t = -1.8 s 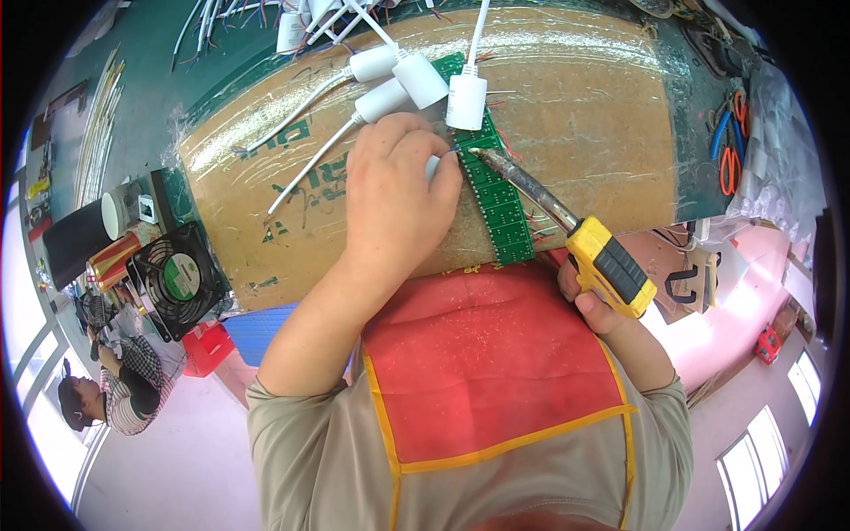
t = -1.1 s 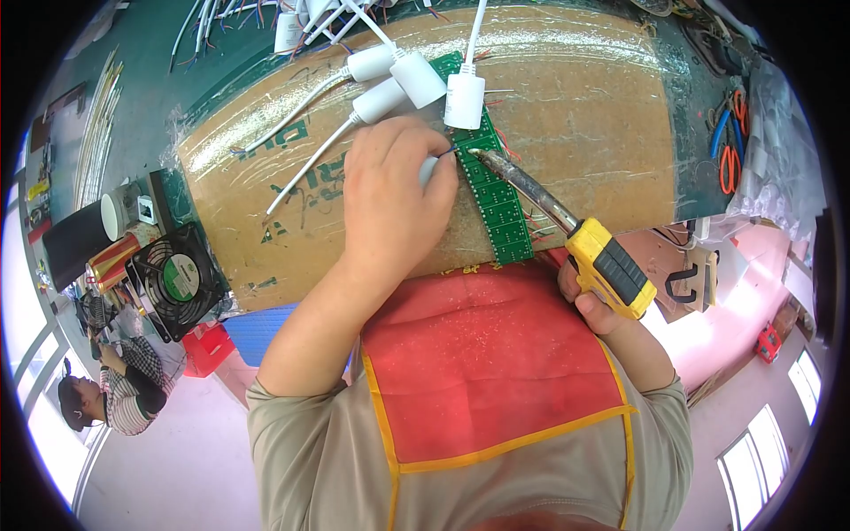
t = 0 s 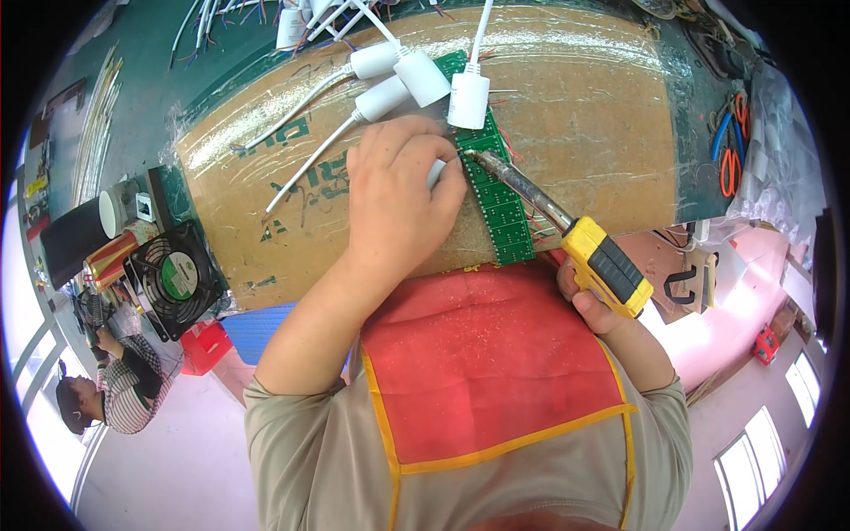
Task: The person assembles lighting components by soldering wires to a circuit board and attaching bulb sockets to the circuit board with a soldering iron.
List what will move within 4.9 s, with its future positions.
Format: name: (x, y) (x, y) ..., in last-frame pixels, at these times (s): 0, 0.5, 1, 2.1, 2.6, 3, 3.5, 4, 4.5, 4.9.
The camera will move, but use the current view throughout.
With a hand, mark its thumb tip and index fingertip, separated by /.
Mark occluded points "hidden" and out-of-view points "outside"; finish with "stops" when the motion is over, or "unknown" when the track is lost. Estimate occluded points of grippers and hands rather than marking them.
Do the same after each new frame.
yellow soldering gun: (590, 251) (607, 257) (628, 227) (657, 183) (653, 175) (657, 178) (655, 175) (618, 239) (593, 257) (587, 257)
white bulb socket with cord: (436, 171) (438, 170) (438, 169) (420, 130) stops
white bulb socket with cord: hidden hidden hidden (298, 32) (232, 84) (130, 218) (399, 157) (423, 150) stops
right hand: (567, 298)/(564, 269) (576, 305)/(578, 289) (597, 306)/(583, 207) (626, 248)/(617, 172) (625, 236)/(615, 167) (629, 240)/(617, 169) (628, 243)/(610, 166) (599, 310)/(578, 235) (573, 305)/(571, 289) (568, 303)/(574, 298)

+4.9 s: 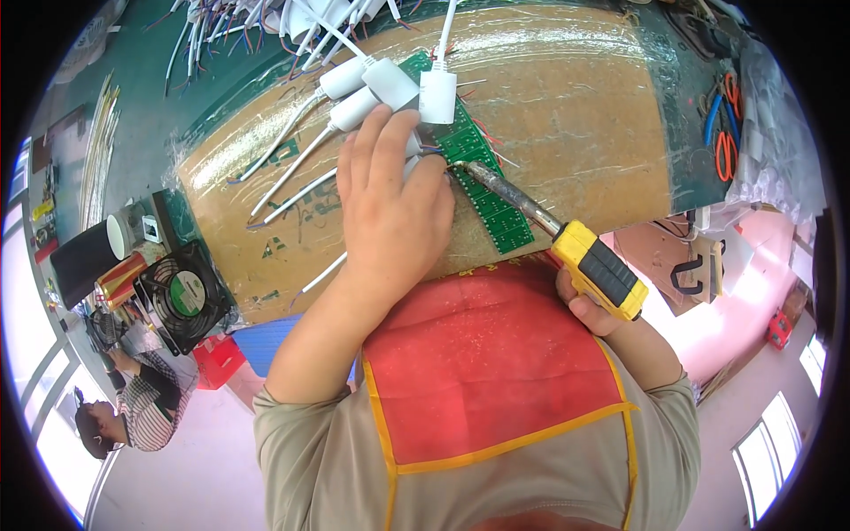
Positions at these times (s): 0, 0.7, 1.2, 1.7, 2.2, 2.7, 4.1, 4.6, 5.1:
yellow soldering gun: (582, 255) (610, 257) (581, 269) (589, 264) (590, 264) (583, 262) stops
white bulb socket with cord: (413, 166) (413, 166) (414, 165) (427, 182) (417, 175) (420, 176) hidden hidden hidden
right hand: (565, 302)/(572, 296) (585, 316)/(572, 283) (563, 311)/(571, 291) (568, 309)/(573, 290) (565, 314)/(568, 261) (562, 312)/(569, 274) (563, 312)/(568, 275) (562, 306)/(569, 270) (560, 305)/(568, 265)

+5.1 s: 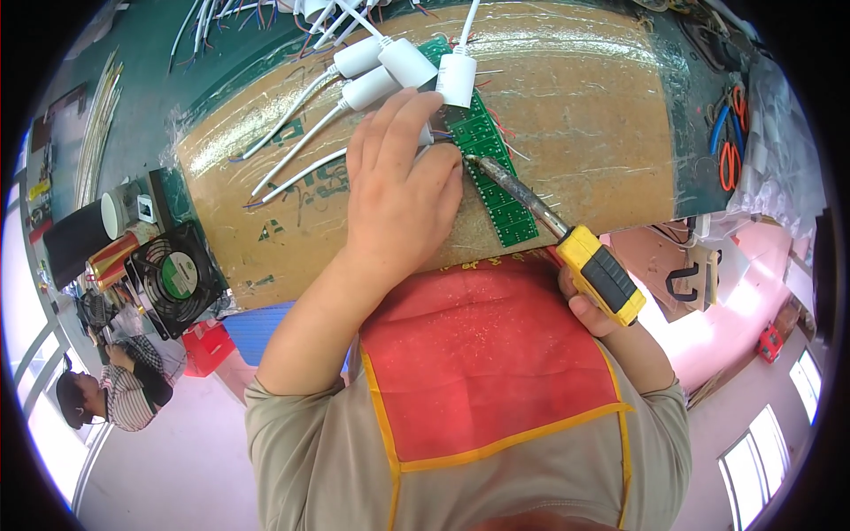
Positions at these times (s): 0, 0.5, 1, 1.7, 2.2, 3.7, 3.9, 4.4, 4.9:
yellow soldering gun: (584, 259) (608, 249) (650, 173) (646, 154) (642, 164) (633, 164) (628, 164) (631, 168) (633, 176)
left hand: (449, 168)/(451, 156) (447, 171)/(446, 159) (467, 169)/(461, 162) (469, 170)/(458, 160) (445, 159)/(451, 145) (265, 96)/(246, 88) (296, 64)/(276, 48) (414, 202)/(424, 176) (441, 197)/(445, 181)
right hand: (560, 303)/(570, 262) (581, 292)/(580, 280) (633, 230)/(613, 164) (629, 206)/(612, 150) (622, 218)/(604, 160) (609, 221)/(595, 161) (605, 222)/(593, 162) (607, 230)/(590, 162) (607, 242)/(592, 169)

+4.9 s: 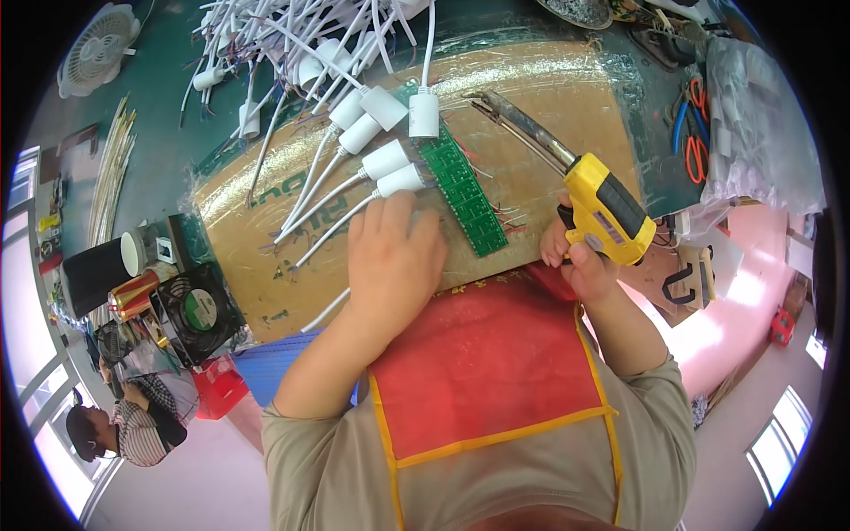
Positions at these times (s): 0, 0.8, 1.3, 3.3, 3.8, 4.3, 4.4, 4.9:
yellow soldering gun: (594, 190) (568, 271) (566, 267) (563, 273) (575, 272) (576, 270) (576, 270) (596, 251)
left hand: (430, 233)/(431, 219) (427, 207)/(432, 201) (428, 206)/(432, 199) (435, 213)/(434, 207) (430, 212)/(436, 205) (433, 212)/(436, 205) (433, 212)/(436, 205) (405, 237)/(398, 210)
right hand: (576, 252)/(559, 191) (552, 311)/(557, 305) (552, 307)/(554, 300) (555, 325)/(541, 299) (557, 311)/(561, 309) (555, 308)/(559, 305) (556, 309)/(558, 305) (569, 296)/(565, 281)

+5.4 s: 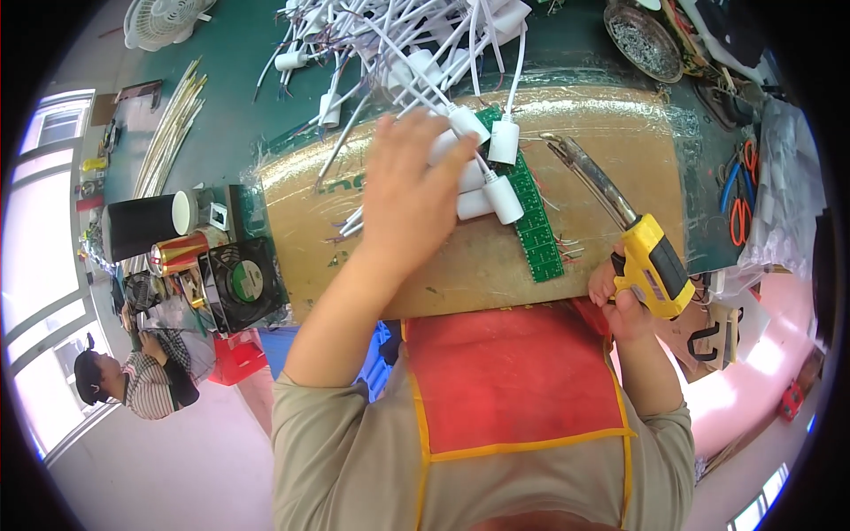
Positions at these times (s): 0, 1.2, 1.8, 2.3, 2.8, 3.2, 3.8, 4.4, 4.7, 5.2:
yellow soldering gun: (645, 248) (640, 243) (641, 241) (638, 241) (629, 298) (612, 325) stops
white bulb socket with cord: hidden (311, 101) (388, 136) hidden hidden hidden hidden hidden hidden hidden
left hand: (446, 168)/(468, 140) (211, 186)/(200, 177) (362, 152)/(346, 133) (383, 178)/(384, 157) (483, 248)/(487, 239) (493, 247)/(501, 241) (500, 243)/(507, 237) stops
right hand: (622, 303)/(609, 241) (615, 295)/(607, 237) (616, 297)/(610, 233) (608, 291)/(607, 241) (597, 338)/(594, 326) (593, 357)/(595, 346) stops

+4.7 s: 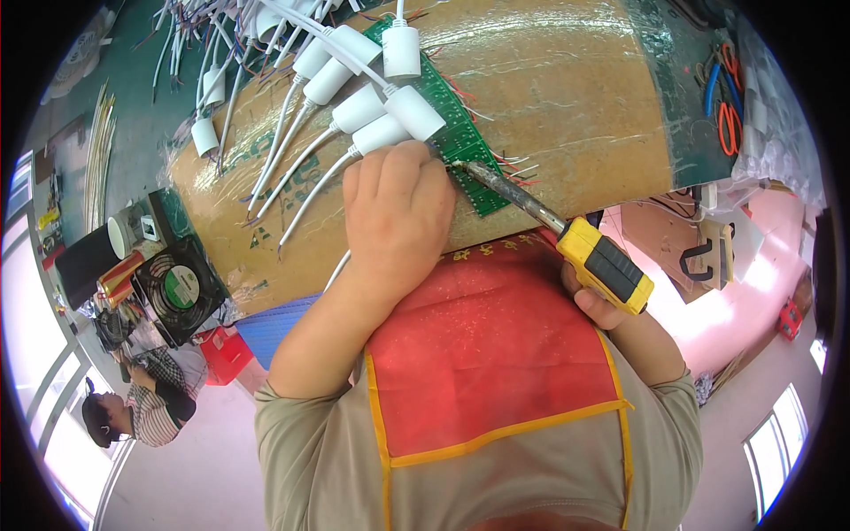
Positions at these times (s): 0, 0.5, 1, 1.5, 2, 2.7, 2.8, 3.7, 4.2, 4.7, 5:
yellow soldering gun: (588, 251) (585, 253) (603, 254) (607, 251) (609, 241) (608, 236) (614, 240) (609, 253) (599, 266) stops
white bulb socket with cord: (205, 135) (205, 135) (205, 135) (205, 135) (205, 135) (202, 141) (177, 144) (426, 197) (422, 189) stops
left hand: (436, 177)/(443, 166) (434, 178)/(440, 167) (434, 179)/(441, 168) (436, 175)/(441, 166) (390, 188)/(402, 163) (220, 139)/(191, 137) (195, 140)/(161, 141) (436, 219)/(452, 198) (436, 196)/(446, 184) stops
right hand: (570, 293)/(577, 288) (571, 294)/(578, 287) (577, 298)/(579, 284) (575, 298)/(579, 284) (579, 296)/(572, 269) (584, 284)/(581, 265) (585, 292)/(582, 275) (580, 299)/(581, 286) (580, 308)/(583, 294) (576, 305)/(573, 280) (578, 303)/(581, 293)

